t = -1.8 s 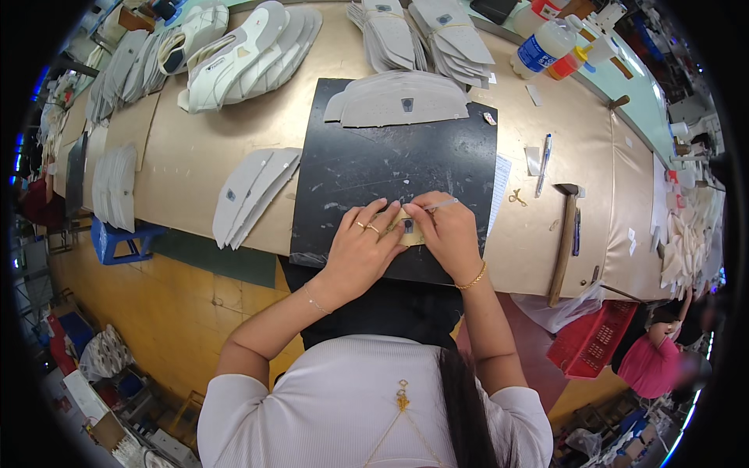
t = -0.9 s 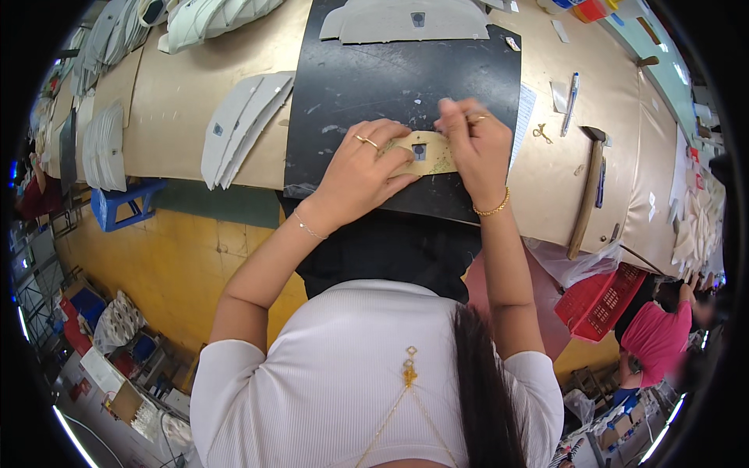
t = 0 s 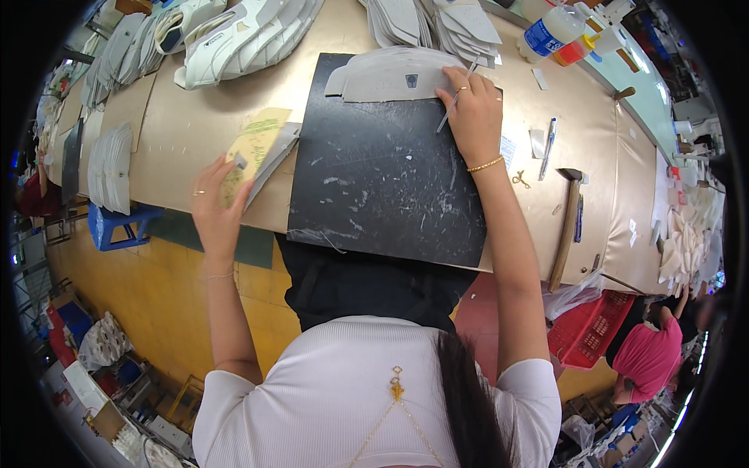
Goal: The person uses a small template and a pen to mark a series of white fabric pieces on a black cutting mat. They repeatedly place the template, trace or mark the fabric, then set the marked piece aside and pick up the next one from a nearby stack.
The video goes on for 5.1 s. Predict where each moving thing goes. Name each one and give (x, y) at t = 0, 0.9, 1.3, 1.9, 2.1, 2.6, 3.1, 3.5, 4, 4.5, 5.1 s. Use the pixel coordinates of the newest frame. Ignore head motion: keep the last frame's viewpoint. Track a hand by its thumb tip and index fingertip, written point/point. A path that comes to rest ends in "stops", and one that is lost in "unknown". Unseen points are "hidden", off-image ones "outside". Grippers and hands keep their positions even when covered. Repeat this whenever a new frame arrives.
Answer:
yellow template with cutout: (249, 154) (407, 195) (412, 187) (410, 186) (408, 187) (401, 198) (393, 192) (406, 191) (241, 155) (402, 189) (405, 182)
thin silver marking pen: (454, 102) (502, 215) (491, 220) (500, 206) (452, 175) (412, 160) (411, 159) (436, 116) (452, 117) (494, 184) (488, 188)
white curved fabric piece: (272, 150) (242, 170) (242, 170) (242, 170) (242, 170) (242, 170) (242, 170) (242, 170) hidden hidden hidden
white curved fabric piece: (408, 81) (420, 173) hidden hidden hidden hidden hidden hidden (266, 150) (235, 155) (235, 155)
white curved fabric piece: hidden (408, 74) (408, 74) (408, 74) (408, 74) (408, 74) (408, 74) (408, 75) (402, 96) (417, 167) hidden
left hand: (248, 182)/(232, 164) (385, 214)/(386, 196) (392, 208)/(392, 190) (391, 208)/(393, 189) (393, 205)/(395, 188) (391, 204)/(391, 188) (390, 207)/(390, 190) (389, 213)/(393, 185) (236, 182)/(222, 166) (382, 211)/(383, 188) (388, 205)/(385, 184)
right hand: (443, 91)/(445, 69) (488, 180)/(485, 171) (476, 182)/(473, 174) (471, 170)/(457, 153) (416, 169)/(418, 168) (390, 167)/(410, 169) (397, 162)/(408, 166) (439, 94)/(436, 75) (437, 102)/(434, 91) (478, 151)/(468, 146) (475, 154)/(466, 147)

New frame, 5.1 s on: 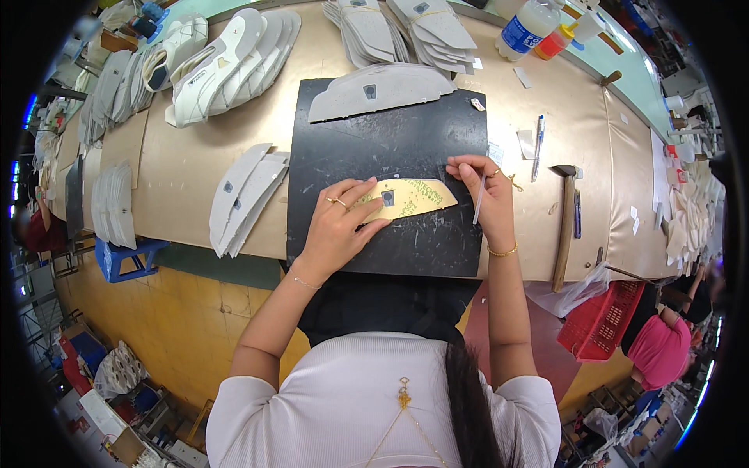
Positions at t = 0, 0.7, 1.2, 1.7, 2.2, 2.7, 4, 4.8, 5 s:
yellow template with cutout: (397, 199) (394, 199) (391, 204) (391, 204) (390, 201) (249, 181) (396, 210) (388, 216) (388, 216)
thin silver marking pen: (480, 197) (455, 182) (414, 169) (402, 175) (413, 128) (411, 128) (481, 198) (410, 183) (404, 186)
white curved fabric piece: hidden hidden hidden hidden hidden (274, 178) (241, 191) stops
white curved fabric piece: (371, 91) (371, 91) (371, 91) (371, 91) (370, 91) (367, 106) hidden hidden hidden
left hand: (382, 223)/(377, 203) (383, 223)/(378, 205) (384, 220)/(379, 205) (383, 219)/(380, 203) (376, 226)/(368, 209) (248, 210)/(233, 198) (386, 237)/(379, 217) stops
right hand: (463, 164)/(454, 158) (414, 168)/(411, 170) (380, 178)/(391, 180) (376, 180)/(389, 180) (410, 106)/(411, 95) (398, 115)/(398, 100) (462, 170)/(461, 165) (376, 190)/(387, 192) (376, 192)/(386, 193)

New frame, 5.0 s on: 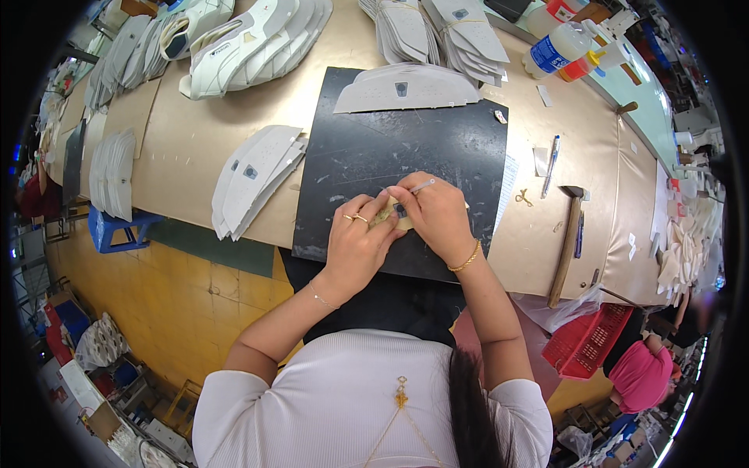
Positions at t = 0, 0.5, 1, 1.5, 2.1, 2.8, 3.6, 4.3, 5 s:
yellow template with cutout: (399, 215) (392, 218) (407, 216) (400, 218) (232, 170) (405, 221) stops
thin silver marking pen: (420, 187) (406, 193) (440, 157) (436, 119) (439, 132) (515, 233) (495, 240) (454, 205) (424, 183)
white curved fabric piece: hidden hidden (408, 194) (407, 192) (261, 162) (239, 177) stops
white curved fabric piece: (401, 89) (401, 89) (401, 89) (403, 90) (402, 93) (410, 196) hidden hidden hidden
left hand: (397, 233)/(393, 214) (397, 232)/(394, 215) (397, 240)/(392, 222) (387, 243)/(384, 213) (240, 198)/(219, 179) (378, 241)/(389, 219) (383, 230)/(392, 212) (390, 232)/(394, 217) (392, 225)/(394, 213)
right hand: (391, 190)/(401, 192) (392, 197)/(401, 197) (423, 136)/(422, 124) (434, 103)/(440, 76) (438, 107)/(436, 85) (503, 195)/(502, 184) (484, 202)/(482, 193) (422, 196)/(420, 193) (396, 188)/(406, 190)

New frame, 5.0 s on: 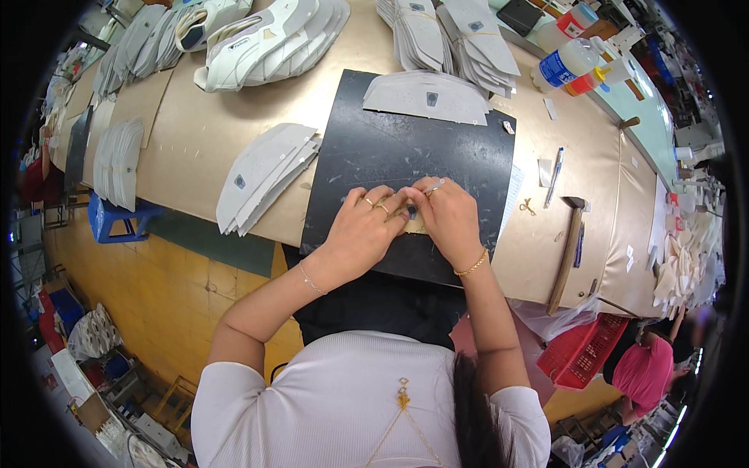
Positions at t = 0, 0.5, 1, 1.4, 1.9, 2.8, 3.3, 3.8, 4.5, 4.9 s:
yellow template with cutout: (414, 220) (419, 215) (308, 175) (243, 173) (386, 218) (420, 216) (420, 218) (416, 220) (414, 223) (422, 216)
thin silver marking pen: (433, 188) (467, 154) (456, 133) (464, 187) (490, 230) (489, 245) (501, 229) (453, 199) (430, 201) (452, 175)
white curved fabric piece: hidden hidden hidden (270, 165) (248, 177) stops
white curved fabric piece: (429, 99) (429, 99) (430, 99) (418, 170) (253, 174) stops
left hand: (400, 228)/(402, 216) (402, 236)/(404, 218) (300, 202)/(284, 185) (247, 195)/(219, 176) (362, 238)/(362, 210) (403, 238)/(404, 214) (404, 239)/(404, 216) stops
right hand: (406, 192)/(415, 195) (463, 124)/(465, 110) (454, 114)/(457, 93) (451, 166)/(446, 157) (475, 195)/(473, 185) (476, 212)/(472, 206) (485, 196)/(475, 176) (419, 196)/(423, 201) (412, 202)/(424, 206) (435, 168)/(436, 169)

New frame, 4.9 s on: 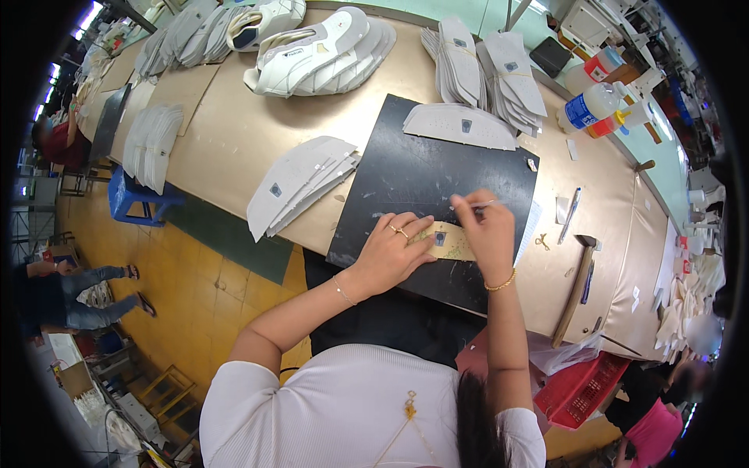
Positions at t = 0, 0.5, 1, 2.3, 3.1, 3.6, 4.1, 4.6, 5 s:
yellow template with cutout: (445, 241) (393, 197) (360, 178) (449, 239) (445, 238) (448, 239) (443, 241) (298, 171) (403, 190)
thin silver marking pen: (477, 205) (481, 155) (498, 194) hidden (475, 218) (472, 221) (509, 212) (481, 163) (485, 223)
white curved fabric piece: (465, 126) (465, 126) (459, 176) hidden hidden hidden hidden (328, 145) (297, 177)
white curved fabric piece: hidden hidden (466, 126) (466, 126) (466, 126) (466, 126) (466, 126) (466, 128) (448, 213)
left hand: (431, 260)/(430, 241) (379, 225)/(370, 204) (344, 208)/(337, 182) (428, 252)/(436, 234) (431, 249)/(436, 234) (435, 250)/(438, 235) (424, 259)/(427, 239) (295, 199)/(281, 184) (381, 218)/(375, 192)
right hand: (463, 196)/(463, 198) (485, 141)/(490, 118) (484, 179)/(484, 166) (516, 225)/(510, 216) (448, 218)/(453, 220) (449, 218)/(457, 222) (499, 177)/(496, 168) (483, 141)/(485, 122) (474, 210)/(471, 198)

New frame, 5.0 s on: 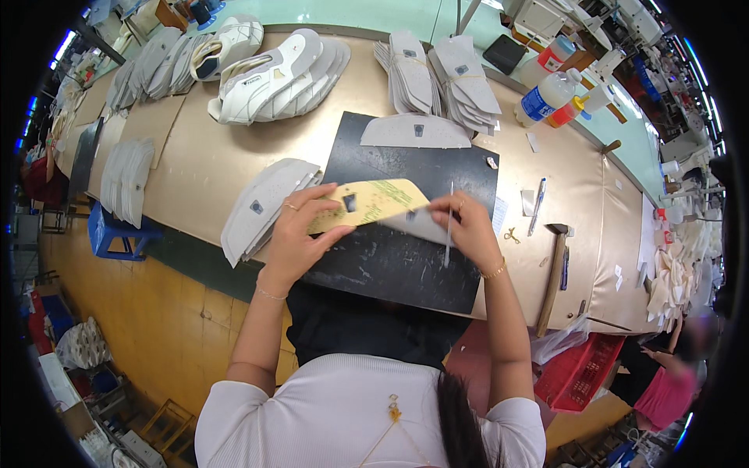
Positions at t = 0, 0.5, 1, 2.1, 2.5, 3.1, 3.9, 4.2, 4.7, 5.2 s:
yellow template with cutout: (363, 204) (421, 243) (420, 241) (412, 246) (411, 248) (418, 255) (264, 206) (394, 258) (405, 250) (409, 249)
thin silver marking pen: (449, 225) (483, 260) (476, 263) (424, 229) (419, 225) (424, 151) (446, 261) (473, 252) (469, 253) (475, 252)
white curved fabric piece: (411, 220) (437, 229) hidden hidden hidden hidden (285, 213) (265, 205) stops
white curved fabric piece: (418, 131) (418, 131) (418, 131) (418, 131) (418, 131) (410, 131) (398, 245) (415, 229) stops
left hand: (346, 233)/(336, 208) (402, 261)/(405, 241) (403, 260)/(406, 238) (402, 258)/(403, 241) (402, 259)/(402, 242) (396, 273)/(400, 254) (261, 229)/(252, 210) (373, 274)/(373, 253) (389, 270)/(391, 249) (392, 271)/(393, 251)
right hand: (436, 214)/(432, 202) (476, 229)/(476, 218) (469, 230)/(467, 219) (411, 229)/(417, 227) (409, 226)/(413, 224) (420, 130)/(426, 120) (424, 230)/(428, 222) (453, 216)/(456, 210) (450, 217)/(453, 212) (464, 212)/(460, 203)

